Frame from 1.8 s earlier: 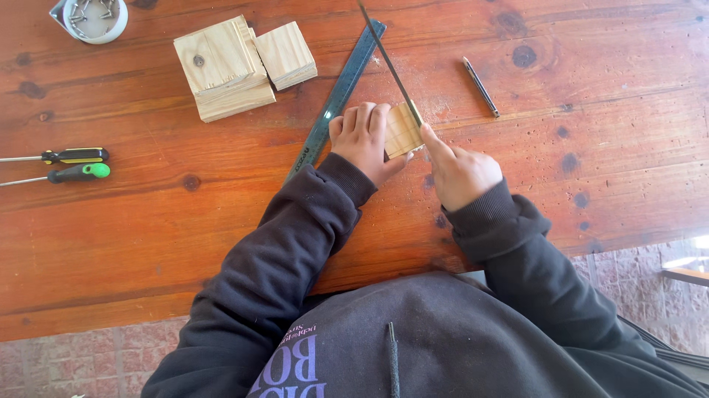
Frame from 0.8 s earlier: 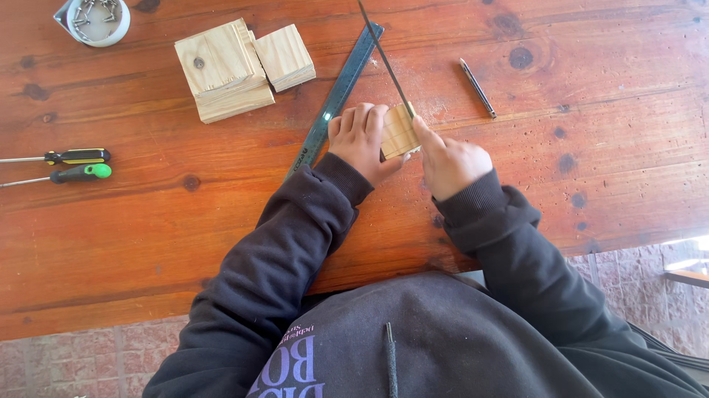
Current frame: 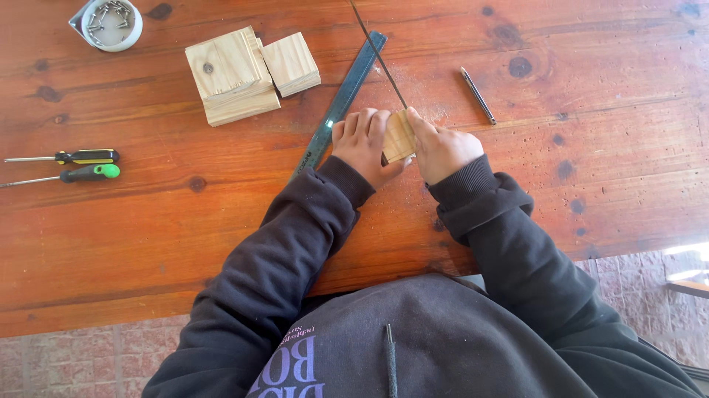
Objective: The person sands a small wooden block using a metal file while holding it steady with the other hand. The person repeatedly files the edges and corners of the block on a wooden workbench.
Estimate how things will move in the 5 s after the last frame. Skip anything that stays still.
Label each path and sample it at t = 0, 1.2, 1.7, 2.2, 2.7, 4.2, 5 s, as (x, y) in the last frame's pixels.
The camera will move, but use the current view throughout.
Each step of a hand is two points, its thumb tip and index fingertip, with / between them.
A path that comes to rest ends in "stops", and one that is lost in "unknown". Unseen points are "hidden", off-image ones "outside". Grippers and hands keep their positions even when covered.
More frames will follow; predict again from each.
long thin metal file: (383, 64) (408, 109) (402, 106) (467, 72) (472, 69) (449, 70) (456, 64)
small square wooden block: (398, 136) (396, 135) (397, 134) (399, 133) (391, 143) (394, 119) (405, 105)
left hand: (401, 164)/(386, 118) (409, 162)/(385, 117) (407, 168)/(387, 107) (400, 169)/(395, 105) (372, 139)/(420, 127) (393, 165)/(373, 96) (404, 140)/(387, 83)
right hand: (419, 141)/(408, 112) (442, 191)/(434, 143) (435, 188)/(428, 147) (468, 167)/(477, 126) (469, 169)/(480, 129) (454, 169)/(466, 124) (461, 157)/(467, 123)

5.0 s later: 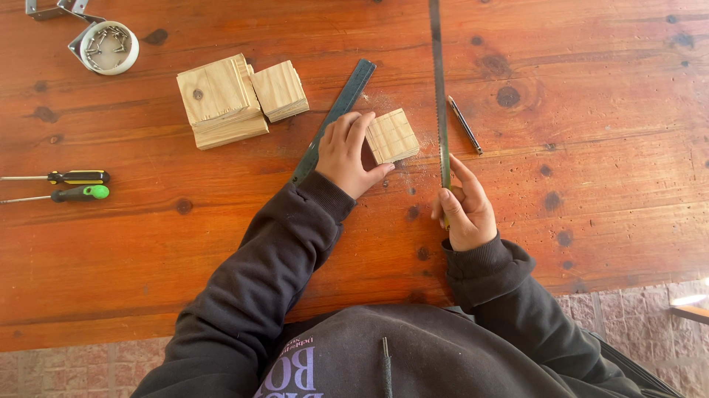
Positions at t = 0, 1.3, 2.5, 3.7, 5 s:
long thin metal file: (440, 99) (379, 137) (401, 172) (385, 156) (385, 154)
left hand: (390, 169)/(373, 115) (387, 167)/(370, 140) (371, 161)/(414, 127) (370, 153)/(418, 129) (373, 149)/(417, 127)
right hand: (444, 191)/(451, 156) (416, 213)/(403, 178) (437, 215)/(417, 184) (419, 200)/(397, 168) (422, 202)/(401, 167)

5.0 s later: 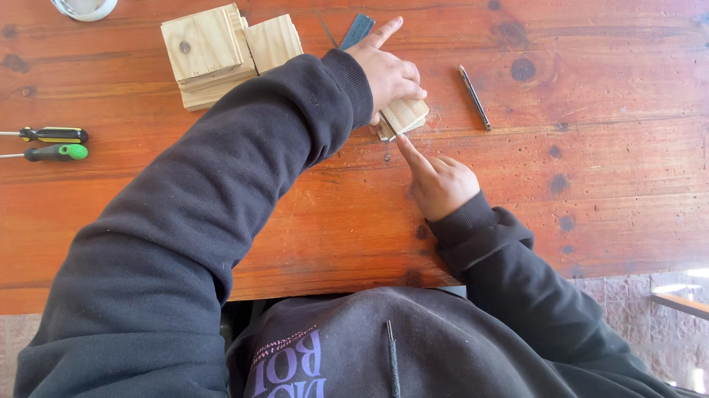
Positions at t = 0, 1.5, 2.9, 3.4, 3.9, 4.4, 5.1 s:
long thin metal file: (387, 123) (393, 131) (483, 91) (447, 93) (412, 97) (410, 99) (406, 84)
small square wooden block: (402, 112) (401, 111) (361, 47) (377, 102) (388, 105) (393, 102) (385, 113)
left hand: (373, 118)/(421, 96) (371, 121)/(421, 97) (387, 70)/(344, 41) (389, 108)/(377, 91) (396, 101)/(377, 81) (403, 126)/(381, 80) (391, 146)/(376, 89)
right hand: (422, 177)/(402, 137) (442, 201)/(426, 169) (519, 190)/(520, 168) (481, 194)/(477, 164) (445, 189)/(437, 154) (442, 180)/(434, 139) (439, 166)/(437, 126)

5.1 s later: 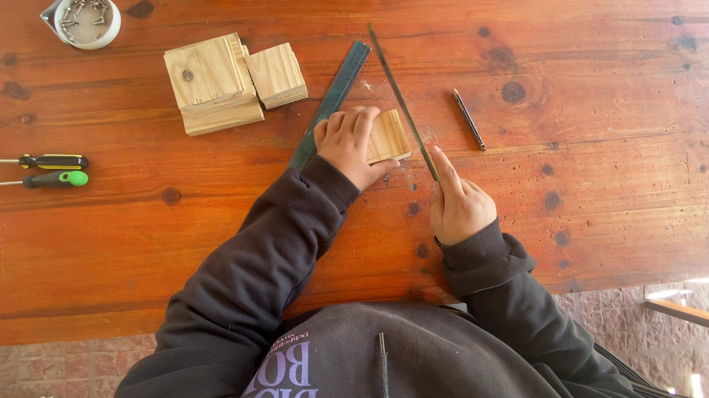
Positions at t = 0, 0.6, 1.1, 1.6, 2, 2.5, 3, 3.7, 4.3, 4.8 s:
long thin metal file: (405, 111) (396, 116) (403, 109) (402, 104) (399, 101) (405, 112) (397, 93) (398, 98) (393, 90) (386, 79)
right hand: (440, 188)/(436, 149) (421, 197)/(416, 160) (438, 193)/(428, 154) (431, 191)/(423, 152) (430, 189)/(420, 150) (434, 201)/(426, 164) (427, 179)/(418, 140) (428, 182)/(418, 146) (427, 172)/(414, 133) (415, 156)/(405, 123)

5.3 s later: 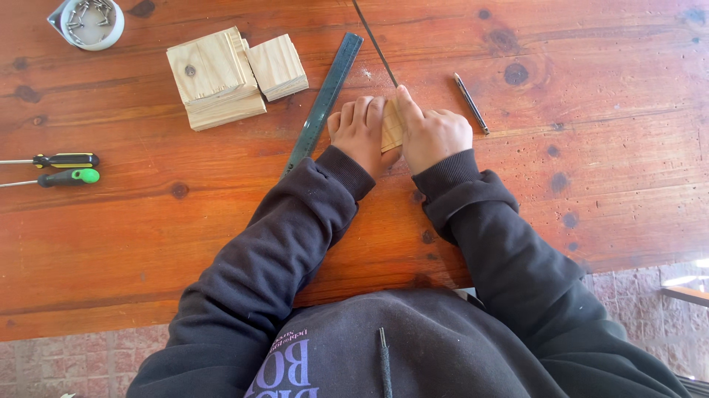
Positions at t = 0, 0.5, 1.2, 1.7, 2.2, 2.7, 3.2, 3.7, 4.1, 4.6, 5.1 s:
long thin metal file: (380, 53) (393, 75) (392, 73) (409, 109) (393, 72) (397, 85) (405, 101) (400, 92) (388, 64) (402, 97) (402, 97)
right hand: (410, 121)/(399, 89) (430, 158)/(416, 124) (426, 154)/(415, 118) (446, 196)/(434, 161) (422, 151)/(413, 116) (432, 156)/(421, 127) (443, 180)/(432, 150) (437, 179)/(424, 142) (418, 133)/(406, 101) (434, 178)/(422, 141) (438, 180)/(423, 144)

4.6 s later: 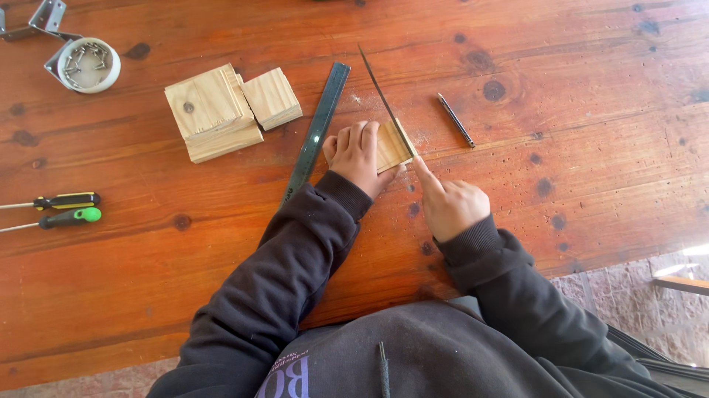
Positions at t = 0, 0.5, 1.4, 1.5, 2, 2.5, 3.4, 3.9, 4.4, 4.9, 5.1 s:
long thin metal file: (393, 118) (393, 119) (391, 108) (383, 96) (387, 98) (395, 117) (384, 106) (374, 95) stops
small square wooden block: (391, 146) (391, 146) (388, 147) (388, 147) (388, 146) (391, 148) (388, 146) (377, 139) stops
left hand: (393, 171)/(377, 127) (396, 168)/(377, 127) (396, 171)/(377, 128) (396, 172)/(377, 128) (396, 171)/(378, 127) (399, 172)/(378, 129) (393, 172)/(373, 129) (382, 163)/(361, 112) (385, 165)/(367, 119) stops
right hand: (429, 192)/(415, 158) (433, 194)/(416, 161) (425, 185)/(412, 154) (416, 171)/(404, 139) (418, 173)/(405, 145) (431, 197)/(418, 167) (420, 176)/(407, 146) (409, 171)/(398, 135) (409, 172)/(399, 140) (411, 170)/(395, 137) (410, 166)/(395, 134)

